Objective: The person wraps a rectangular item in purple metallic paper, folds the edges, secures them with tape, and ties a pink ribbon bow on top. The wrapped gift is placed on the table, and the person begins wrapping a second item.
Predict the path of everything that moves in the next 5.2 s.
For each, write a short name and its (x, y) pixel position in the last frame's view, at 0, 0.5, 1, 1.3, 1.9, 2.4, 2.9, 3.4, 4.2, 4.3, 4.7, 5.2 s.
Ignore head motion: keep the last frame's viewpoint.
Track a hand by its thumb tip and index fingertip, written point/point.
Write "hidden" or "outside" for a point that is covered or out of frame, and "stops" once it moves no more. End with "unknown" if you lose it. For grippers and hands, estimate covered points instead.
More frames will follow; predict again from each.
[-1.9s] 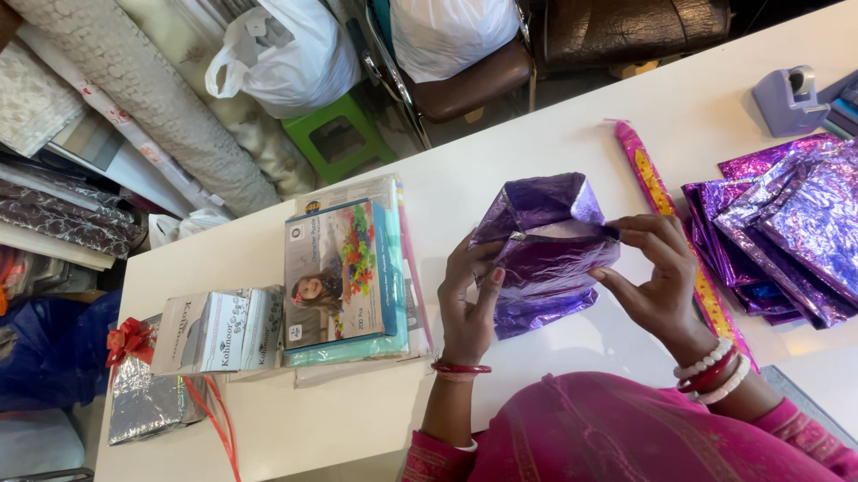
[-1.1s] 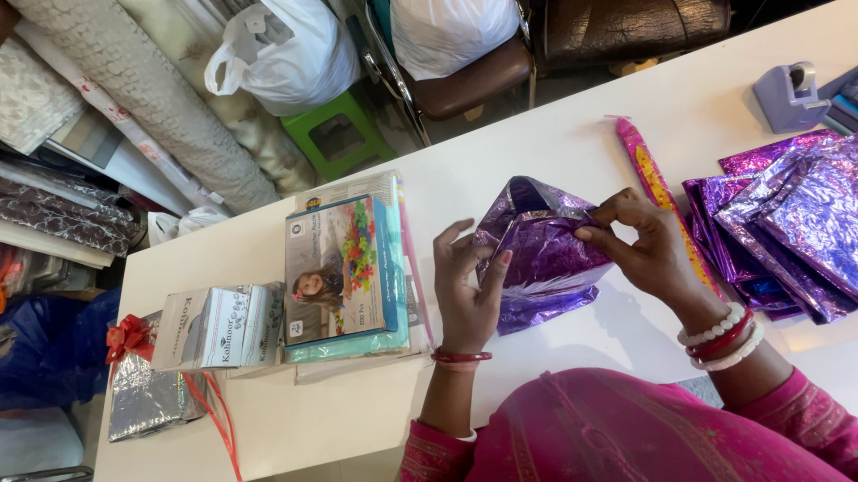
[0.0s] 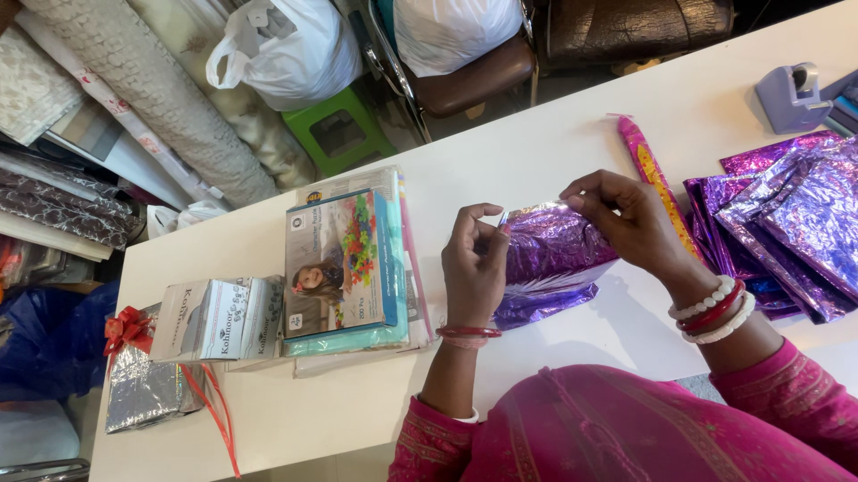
left hand: (504, 225)/(501, 212) (512, 227)/(520, 218) (534, 247)/(514, 246) (528, 243)/(512, 244) (527, 236)/(509, 247) (523, 234)/(507, 243) (525, 235)/(514, 245) (509, 230)/(514, 223) (520, 247)/(505, 239) (520, 246)/(500, 242) (514, 230)/(497, 237) (514, 235)/(505, 234)
right hand: (572, 205)/(570, 198) (573, 237)/(572, 228) (574, 229)/(594, 227) (583, 224)/(593, 225) (584, 225)/(601, 233) (579, 248)/(575, 210) (576, 226)/(591, 228) (573, 227)/(589, 219) (568, 232)/(586, 225) (567, 231)/(586, 225) (581, 216)/(602, 221) (568, 224)/(567, 205)

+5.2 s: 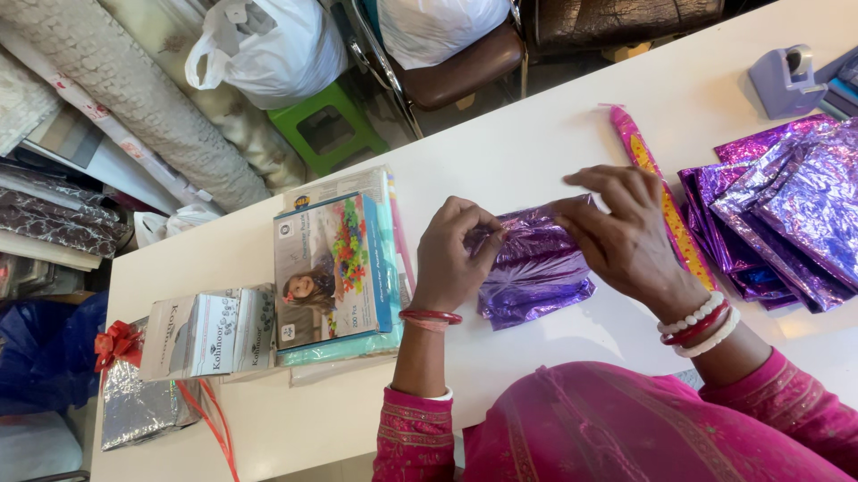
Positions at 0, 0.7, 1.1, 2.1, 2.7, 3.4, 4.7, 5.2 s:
box wrapped in purple metallic paper: (534, 262) (540, 257) (539, 251) (536, 250) (534, 246) (542, 207) (543, 208) (538, 214)
left hand: (507, 233)/(498, 232) (516, 230)/(521, 219) (517, 218)/(521, 216) (512, 217)/(491, 218) (500, 213)/(483, 208) (534, 219)/(524, 188) (535, 226)/(527, 195) (534, 229)/(524, 199)
right hand: (561, 221)/(559, 201) (543, 217)/(549, 208) (543, 222)/(556, 208) (568, 222)/(581, 213) (566, 205)/(589, 198) (794, 50)/(795, 50) (815, 101)/(813, 112) (799, 103)/(802, 112)

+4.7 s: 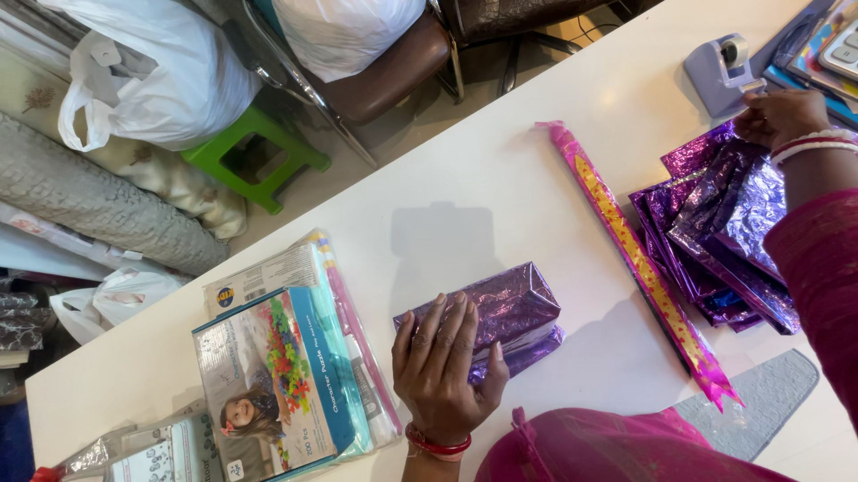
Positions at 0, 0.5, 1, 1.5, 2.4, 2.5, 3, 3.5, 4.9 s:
box wrapped in purple metallic paper: (493, 319) (488, 327) (490, 337) (492, 349) (483, 327) (484, 320) (480, 312) (484, 313) (488, 317)
piece of clear tape: (753, 86) (749, 88) (538, 284) (519, 308) hidden hidden hidden hidden hidden
piece of clear tape: hidden hidden hidden hidden hidden hidden hidden (730, 74) (729, 98)
left hand: (489, 343)/(473, 305) (488, 347)/(471, 311) (491, 354)/(471, 318) (493, 366)/(473, 329) (484, 350)/(465, 314) stops
right hand: (745, 92)/(745, 102) (732, 100)/(735, 109) (545, 295)/(542, 283) (517, 325)/(521, 294) (715, 41)/(713, 50) (742, 43)/(740, 49) (733, 67)/(737, 80) (736, 69)/(735, 78) (725, 100)/(724, 110)

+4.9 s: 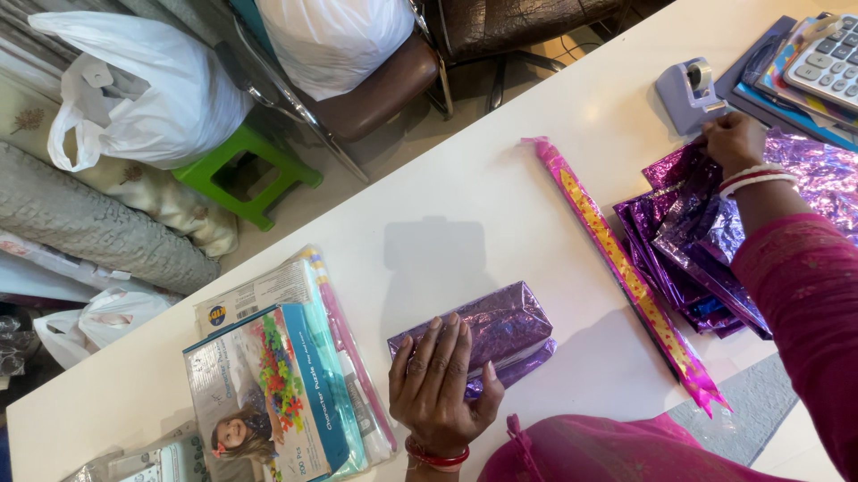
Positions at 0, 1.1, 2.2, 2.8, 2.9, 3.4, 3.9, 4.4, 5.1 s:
box wrapped in purple metallic paper: (484, 335) (487, 396) (491, 391) (489, 390) (489, 364) (476, 310) (489, 351) (477, 378) (489, 377)
piece of clear tape: (709, 118) (429, 384) (424, 373) hidden hidden hidden hidden hidden hidden
left hand: (480, 363)/(466, 328) (435, 386)/(399, 360) (436, 390)/(410, 370) (430, 388)/(423, 379) (423, 383)/(400, 360) (436, 353)/(414, 319) (365, 425)/(376, 333) (404, 468)/(357, 372) (481, 420)/(436, 394)
right hand: (705, 119)/(704, 129) (441, 391)/(439, 384) (429, 376)/(432, 352) (440, 326)/(463, 307) (463, 275)/(476, 274) (534, 293)/(524, 273) (604, 292)/(514, 254) (590, 365)/(547, 277) (540, 383)/(572, 319)

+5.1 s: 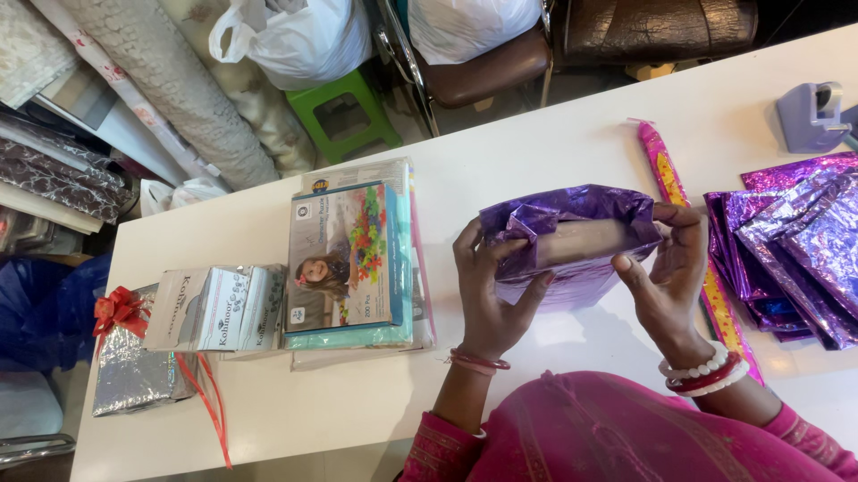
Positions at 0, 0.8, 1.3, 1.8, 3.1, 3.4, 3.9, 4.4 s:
box wrapped in purple metallic paper: (568, 244) (583, 263) (580, 273) (572, 271) (583, 274) (582, 277) (578, 273) (577, 258)
left hand: (551, 275)/(520, 242) (554, 299)/(513, 268) (558, 305)/(514, 271) (564, 308)/(532, 265) (556, 292)/(536, 270) (541, 280)/(532, 278) (536, 261)/(516, 244) (528, 261)/(511, 267)
right hand: (614, 259)/(659, 216) (640, 222)/(637, 204) (541, 258)/(505, 214) (528, 236)/(534, 220) (529, 250)/(528, 239) (530, 246)/(526, 233) (539, 242)/(525, 226) (617, 291)/(647, 255)

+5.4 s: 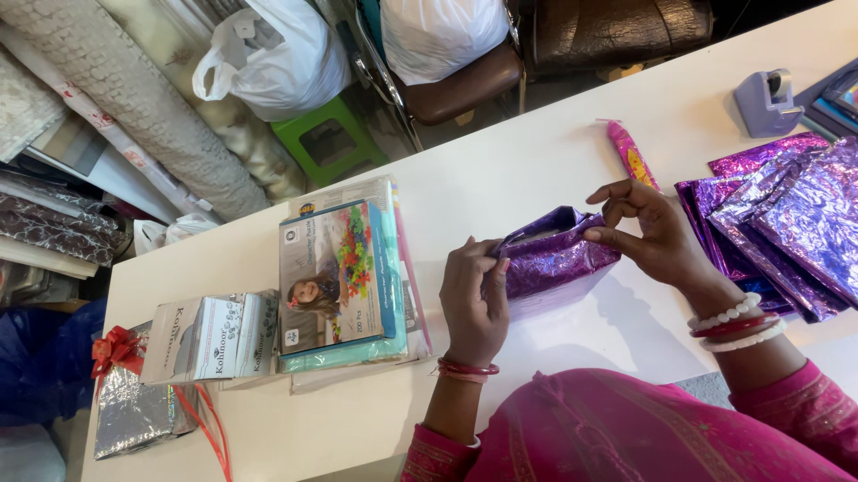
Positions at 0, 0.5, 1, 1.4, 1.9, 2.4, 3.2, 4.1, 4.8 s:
box wrapped in purple metallic paper: (555, 261) (550, 262) (545, 264) (545, 268) (546, 269) (547, 268) (549, 266) (537, 266) (541, 260)
left hand: (506, 260)/(499, 269) (496, 252)/(489, 258) (484, 249)/(492, 248) (491, 252)/(508, 249) (492, 250)/(511, 249) (526, 266)/(508, 257) (506, 253)/(493, 266) (496, 238)/(471, 256) (477, 250)/(483, 240)
right hand: (586, 236)/(589, 207) (579, 215)/(593, 230) (562, 250)/(560, 223) (561, 252)/(567, 231) (563, 257)/(571, 245) (576, 256)/(581, 232) (576, 243)/(595, 244) (573, 219)/(596, 219) (573, 215)/(552, 217)

